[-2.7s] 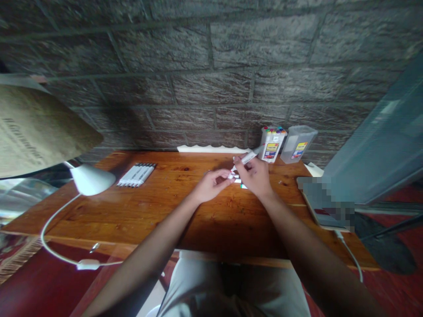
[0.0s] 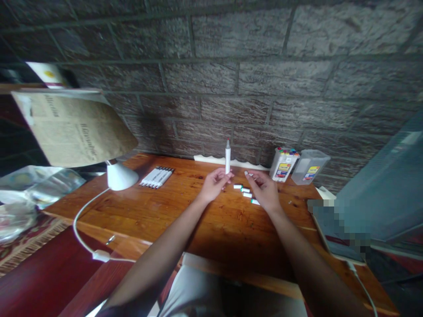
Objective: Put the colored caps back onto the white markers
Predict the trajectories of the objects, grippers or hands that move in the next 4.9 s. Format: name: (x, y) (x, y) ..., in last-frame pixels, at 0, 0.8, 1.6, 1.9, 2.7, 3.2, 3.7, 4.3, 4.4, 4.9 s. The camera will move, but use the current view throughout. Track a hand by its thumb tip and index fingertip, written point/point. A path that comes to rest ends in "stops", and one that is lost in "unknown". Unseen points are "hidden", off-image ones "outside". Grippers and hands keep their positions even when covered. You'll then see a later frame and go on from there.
white marker with pink tip: (228, 158) (216, 158) (240, 175) (237, 174) (224, 176) (229, 184) (239, 188) (244, 198) (243, 198) (247, 200)
white cap with pink end: (227, 173) (214, 169) (230, 182) (223, 176) (217, 165) (227, 170) (244, 179) (248, 187) (246, 188) (251, 189)
white cap with pink end: hidden (248, 173) (259, 166) (253, 173) (232, 187) (230, 197) (234, 199) (240, 208) (239, 209) (244, 214)
left hand: (232, 175)/(232, 173) (220, 171)/(219, 169) (235, 185)/(237, 182) (229, 178)/(229, 174) (214, 162)/(216, 159) (230, 176)/(228, 169) (242, 192)/(242, 185) (235, 181)/(236, 176) (226, 172)/(225, 171) (225, 171)/(225, 173)
right hand: (248, 177)/(247, 172) (247, 175)/(244, 173) (265, 167)/(262, 162) (258, 172)/(253, 172) (233, 192)/(231, 194) (230, 197)/(229, 197) (247, 177)/(244, 172) (247, 179)/(243, 176) (245, 181)/(240, 178) (253, 175)/(249, 197)

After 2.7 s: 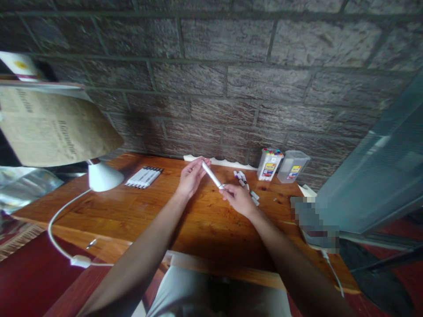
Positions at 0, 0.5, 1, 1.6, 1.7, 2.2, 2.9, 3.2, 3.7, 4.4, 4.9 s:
white marker with pink tip: (213, 176) (217, 183) (226, 187) (231, 196) (229, 197) (234, 199) (234, 197) (253, 184) (233, 175) (223, 173) (224, 170)
white cap with pink end: (205, 166) (215, 170) (231, 178) (235, 186) (233, 187) (237, 188) (237, 186) (267, 176) (248, 173) (236, 175) (236, 172)
white cap with pink end: (221, 187) (219, 197) (221, 198) (226, 206) (226, 207) (230, 212) (230, 210) (239, 193) (218, 177) (208, 170) (210, 167)
left hand: (202, 162)/(205, 159) (218, 176)/(217, 169) (229, 191)/(230, 185) (222, 180)/(224, 176) (215, 172)/(214, 171) (213, 172)/(214, 173) (213, 172)/(214, 174) (234, 190)/(235, 197) (226, 180)/(224, 177) (214, 170)/(211, 170) (212, 170)/(211, 165)
right hand: (221, 191)/(220, 194) (219, 197)/(217, 197) (234, 176)/(231, 171) (234, 178)/(230, 176) (232, 180)/(227, 177) (239, 174)/(235, 195) (241, 173)/(235, 191) (274, 164)/(265, 180) (253, 168)/(248, 175) (240, 174)/(239, 173) (241, 175)/(241, 171)

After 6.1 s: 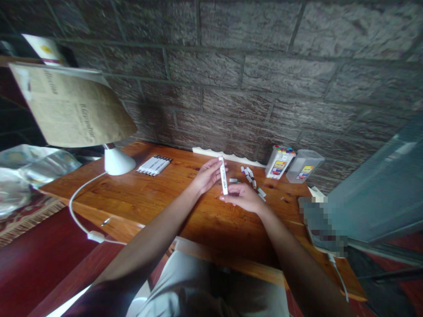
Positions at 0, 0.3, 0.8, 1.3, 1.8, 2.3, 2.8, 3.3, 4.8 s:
white marker with pink tip: (223, 176) (223, 177) (224, 178) (248, 163) (306, 132) hidden hidden hidden hidden
white cap with pink end: (225, 190) (225, 191) (224, 192) (244, 173) hidden hidden hidden hidden hidden
white cap with pink end: (221, 161) (222, 162) (223, 163) (252, 152) (317, 124) hidden hidden hidden hidden
left hand: (223, 164)/(223, 160) (224, 164)/(223, 161) (224, 165)/(224, 161) (225, 166)/(224, 163) (226, 167)/(226, 166) (227, 167)/(227, 167) (226, 166)/(227, 167) (233, 179)/(231, 184) (199, 163)/(194, 157)
right hand: (221, 200)/(223, 200) (220, 200)/(221, 200) (220, 201)/(220, 201) (238, 177)/(239, 174) (294, 136)/(301, 133) (285, 146)/(287, 149) (289, 150)/(282, 148) (243, 173)/(239, 171) (245, 178)/(241, 177)

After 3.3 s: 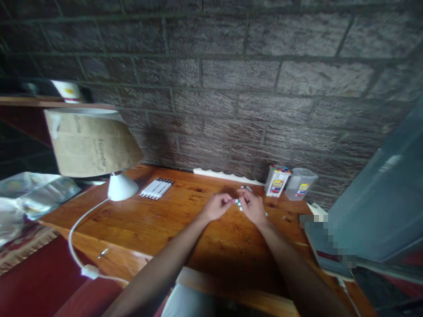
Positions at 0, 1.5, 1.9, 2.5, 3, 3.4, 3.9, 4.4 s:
white marker with green tip: hidden (222, 209) (222, 219) (229, 219) (230, 220) (231, 216) (233, 216) (234, 207)
bunch of uncapped white markers: (157, 188) (157, 188) (176, 188) (221, 194) (217, 194) stops
left hand: (235, 200)/(233, 205) (201, 184)/(196, 178) (184, 190)/(181, 181) (212, 169)/(218, 183) (196, 168)/(198, 184) (208, 172)/(200, 186) (236, 215)/(226, 218) (228, 211)/(230, 211)
right hand: (244, 193)/(240, 191) (246, 198)/(242, 197) (227, 219)/(219, 219) (233, 217)/(225, 217) (234, 217)/(225, 218) (243, 205)/(238, 201) (244, 206)/(241, 206) (246, 205)/(245, 204)

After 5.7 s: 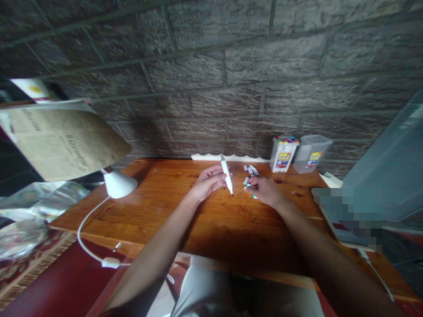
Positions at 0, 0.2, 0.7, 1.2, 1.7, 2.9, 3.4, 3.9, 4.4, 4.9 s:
white marker with green tip: (227, 175) (224, 176) (223, 175) (226, 173) (235, 181) (274, 175) (275, 166) (261, 174) (257, 177) (277, 164)
white cap with green end: (255, 196) (255, 196) (255, 196) (255, 196) (255, 196) (258, 199) (237, 179) stops
left hand: (227, 177)/(229, 170) (224, 176)/(228, 167) (223, 175)/(227, 166) (226, 175)/(228, 168) (234, 183)/(236, 178) (258, 212)/(262, 210) (241, 186)/(240, 175) (243, 186)/(240, 180) stops
right hand: (247, 189)/(245, 187) (247, 190)/(246, 188) (246, 189)/(246, 187) (254, 180)/(252, 180) (252, 172)/(249, 172) (276, 153)/(266, 165) (259, 166)/(260, 164) (247, 177)/(246, 171) (243, 181)/(242, 178) (263, 164)/(264, 161)

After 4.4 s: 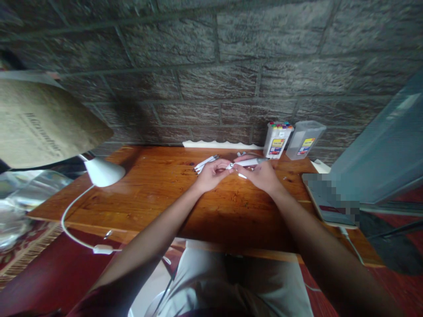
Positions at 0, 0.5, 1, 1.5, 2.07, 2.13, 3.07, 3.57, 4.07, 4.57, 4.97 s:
white marker with green tip: (249, 162) (270, 148) (256, 158) (271, 151) (271, 151) (268, 153) (268, 150) (269, 147) (247, 159) (224, 149) (221, 146)
white cap with green end: (229, 166) (231, 165) (230, 165) (234, 167) (233, 178) stops
white cap with dark green end: hidden (253, 169) (253, 169) (253, 169) (253, 169) (253, 169) (233, 163) (230, 165) (233, 170) (226, 162) (224, 159)
left hand: (235, 172)/(233, 167) (235, 171)/(232, 166) (235, 171)/(233, 166) (236, 174)/(237, 170) (235, 182)/(237, 175) (234, 183)/(237, 176) (233, 168)/(235, 169) (233, 168)/(230, 168) (235, 174)/(235, 170) (232, 167)/(229, 165) (230, 165)/(226, 163)
right hand: (235, 166)/(233, 163) (255, 149)/(256, 146) (240, 162)/(239, 159) (256, 149)/(257, 148) (263, 151)/(262, 158) (260, 156)/(261, 163) unknown

